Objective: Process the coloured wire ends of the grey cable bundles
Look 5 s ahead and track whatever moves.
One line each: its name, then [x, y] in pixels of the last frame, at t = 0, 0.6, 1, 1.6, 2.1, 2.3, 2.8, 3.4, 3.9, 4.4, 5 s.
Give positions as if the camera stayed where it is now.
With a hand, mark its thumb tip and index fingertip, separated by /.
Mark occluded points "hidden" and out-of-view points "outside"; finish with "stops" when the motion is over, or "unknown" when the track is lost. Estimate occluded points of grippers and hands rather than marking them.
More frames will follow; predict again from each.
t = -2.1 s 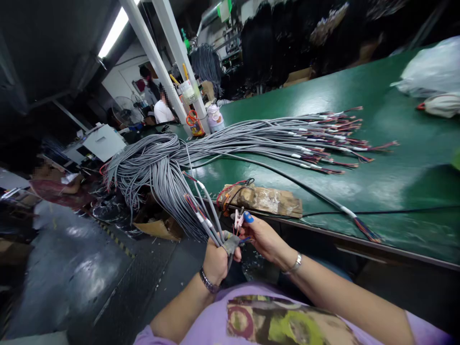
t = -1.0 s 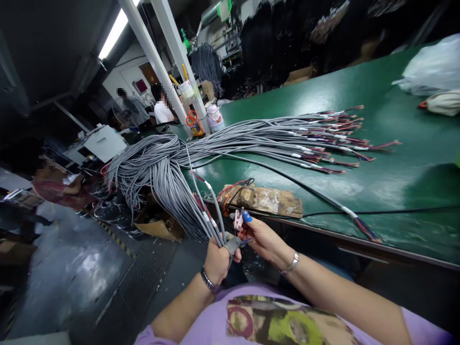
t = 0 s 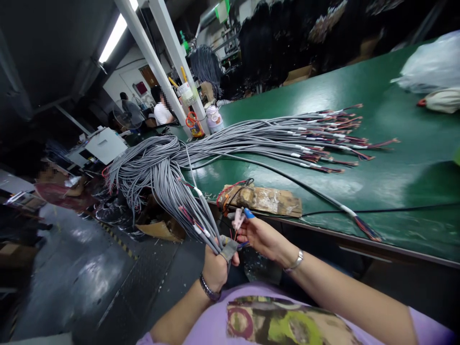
bunch of grey cables with coloured wire ends: [212, 241] [216, 236] [216, 236] [211, 241] [210, 239] [213, 238] [213, 240] [230, 251] [221, 246] [207, 247] [211, 240]
left hand: [235, 240]/[235, 252] [237, 234]/[237, 246] [237, 234]/[236, 247] [234, 240]/[235, 249] [230, 235]/[232, 248] [232, 235]/[234, 246] [230, 239]/[232, 249] [248, 261]/[243, 273] [240, 250]/[243, 264] [225, 244]/[228, 253] [229, 236]/[232, 247]
right hand: [243, 211]/[235, 218] [244, 210]/[237, 218] [243, 210]/[239, 219] [245, 210]/[236, 218] [240, 210]/[235, 217] [241, 209]/[235, 215] [245, 214]/[236, 227] [238, 249]/[240, 253] [233, 243]/[238, 249] [235, 236]/[236, 246] [231, 235]/[238, 242]

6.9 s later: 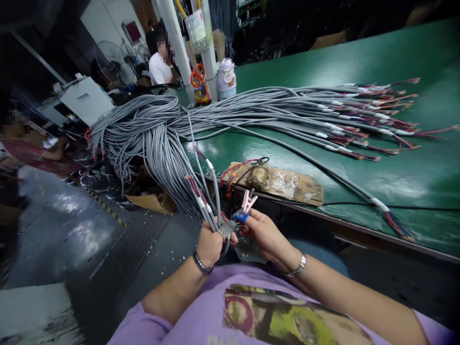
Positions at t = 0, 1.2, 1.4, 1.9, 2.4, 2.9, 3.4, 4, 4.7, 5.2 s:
bunch of grey cables with coloured wire ends: [214, 220] [228, 218] [226, 220] [222, 221] [219, 212] [222, 214] [217, 217] [220, 215] [216, 220] [218, 216]
left hand: [234, 221]/[233, 233] [250, 229]/[241, 244] [248, 228]/[240, 245] [245, 228]/[238, 242] [246, 220]/[238, 227] [247, 221]/[241, 233] [243, 218]/[242, 230] [246, 217]/[245, 229] [240, 219]/[239, 233] [242, 216]/[241, 232]
right hand: [237, 213]/[241, 220] [242, 222]/[242, 223] [243, 220]/[241, 221] [247, 209]/[252, 213] [257, 191]/[242, 198] [261, 191]/[244, 201] [259, 193]/[245, 204] [256, 190]/[246, 198] [256, 195]/[246, 203] [257, 192]/[245, 199]

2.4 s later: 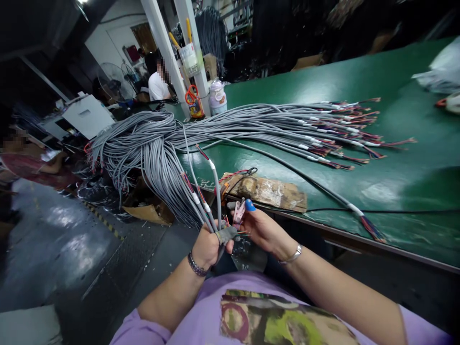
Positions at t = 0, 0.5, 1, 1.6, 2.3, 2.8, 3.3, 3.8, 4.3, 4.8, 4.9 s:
bunch of grey cables with coloured wire ends: [212, 221] [215, 223] [210, 226] [213, 224] [210, 229] [211, 225] [209, 230] [230, 236] [215, 228] [209, 234] [210, 233]
left hand: [236, 228]/[230, 236] [238, 229]/[233, 241] [234, 226]/[234, 238] [236, 225]/[236, 237] [231, 227]/[231, 241] [233, 224]/[233, 240] [230, 228]/[231, 245] [247, 251]/[240, 262] [235, 232]/[237, 246] [228, 234]/[233, 248] [228, 232]/[232, 247]
right hand: [246, 200]/[233, 207] [249, 200]/[235, 210] [248, 202]/[236, 213] [245, 200]/[237, 207] [246, 204]/[238, 211] [246, 201]/[236, 208] [247, 205]/[238, 216] [233, 239]/[232, 240] [236, 233]/[237, 234] [230, 228]/[234, 231] [234, 224]/[240, 230]

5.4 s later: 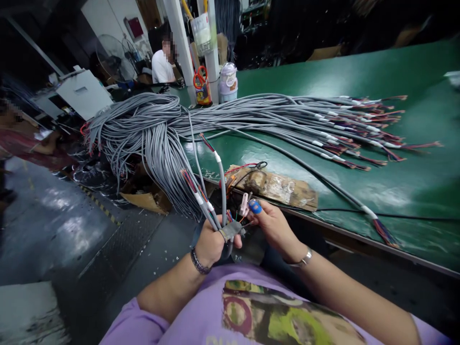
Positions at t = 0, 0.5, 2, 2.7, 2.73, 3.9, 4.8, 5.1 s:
bunch of grey cables with coloured wire ends: [216, 219] [221, 217] [219, 221] [219, 231] [217, 230] [212, 229] [218, 222] [219, 222]
left hand: [240, 223]/[241, 232] [245, 221]/[243, 236] [240, 222]/[240, 238] [240, 235]/[240, 248] [239, 233]/[239, 247] [232, 228]/[235, 240] [240, 220]/[240, 237] [241, 221]/[241, 238]
right hand: [250, 201]/[247, 211] [253, 196]/[242, 205] [257, 196]/[245, 204] [240, 229]/[243, 234] [240, 229]/[242, 234] [239, 226]/[242, 232] [254, 195]/[243, 201] [254, 194]/[242, 202]

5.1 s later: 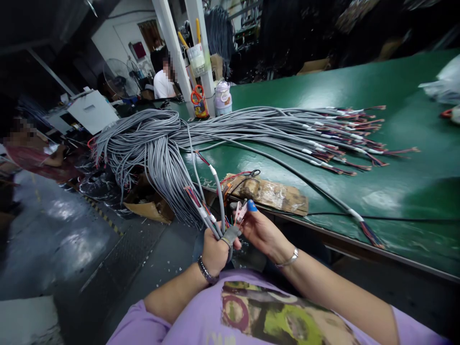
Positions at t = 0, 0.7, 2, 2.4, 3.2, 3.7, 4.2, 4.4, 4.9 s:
bunch of grey cables with coloured wire ends: [216, 228] [212, 228] [213, 230] [223, 237] [215, 225] [214, 228] [219, 241] [249, 259] [165, 263]
left hand: [236, 226]/[238, 242] [232, 226]/[234, 239] [230, 228]/[230, 242] [244, 240]/[237, 252] [234, 222]/[236, 238] [234, 227]/[235, 240] [235, 250]/[243, 249] [250, 265]/[250, 262] [167, 249]/[186, 248]
right hand: [248, 200]/[237, 208] [247, 202]/[235, 211] [241, 224]/[239, 229] [235, 229]/[233, 232] [246, 201]/[238, 209] [253, 203]/[244, 214] [261, 236]/[258, 241] [270, 263]/[261, 251] [288, 255]/[270, 249]

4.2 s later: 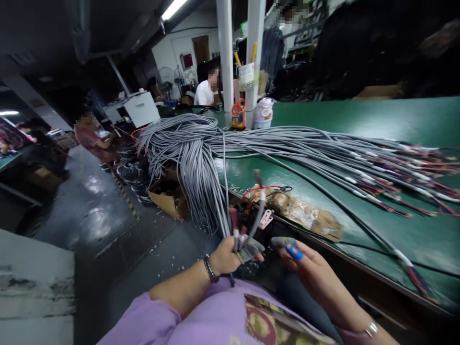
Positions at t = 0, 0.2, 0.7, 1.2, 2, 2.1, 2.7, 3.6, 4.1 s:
bunch of grey cables with coloured wire ends: [241, 240] [269, 264] [192, 241] [228, 229] [235, 239] [240, 242] [237, 235] [239, 234] [232, 234]
left hand: [258, 250]/[264, 254] [268, 270]/[268, 268] [196, 230]/[210, 236] [250, 235]/[254, 237] [257, 244]/[249, 251] [259, 250]/[250, 256] [261, 242]/[258, 255] [259, 243]/[254, 256] [254, 245]/[251, 257]
right hand: [286, 246]/[281, 251] [293, 270]/[284, 259] [315, 265]/[295, 257] [249, 271]/[251, 281] [262, 240]/[258, 246] [257, 240]/[260, 245] [262, 237]/[262, 244] [260, 237]/[260, 244] [270, 235]/[260, 242]

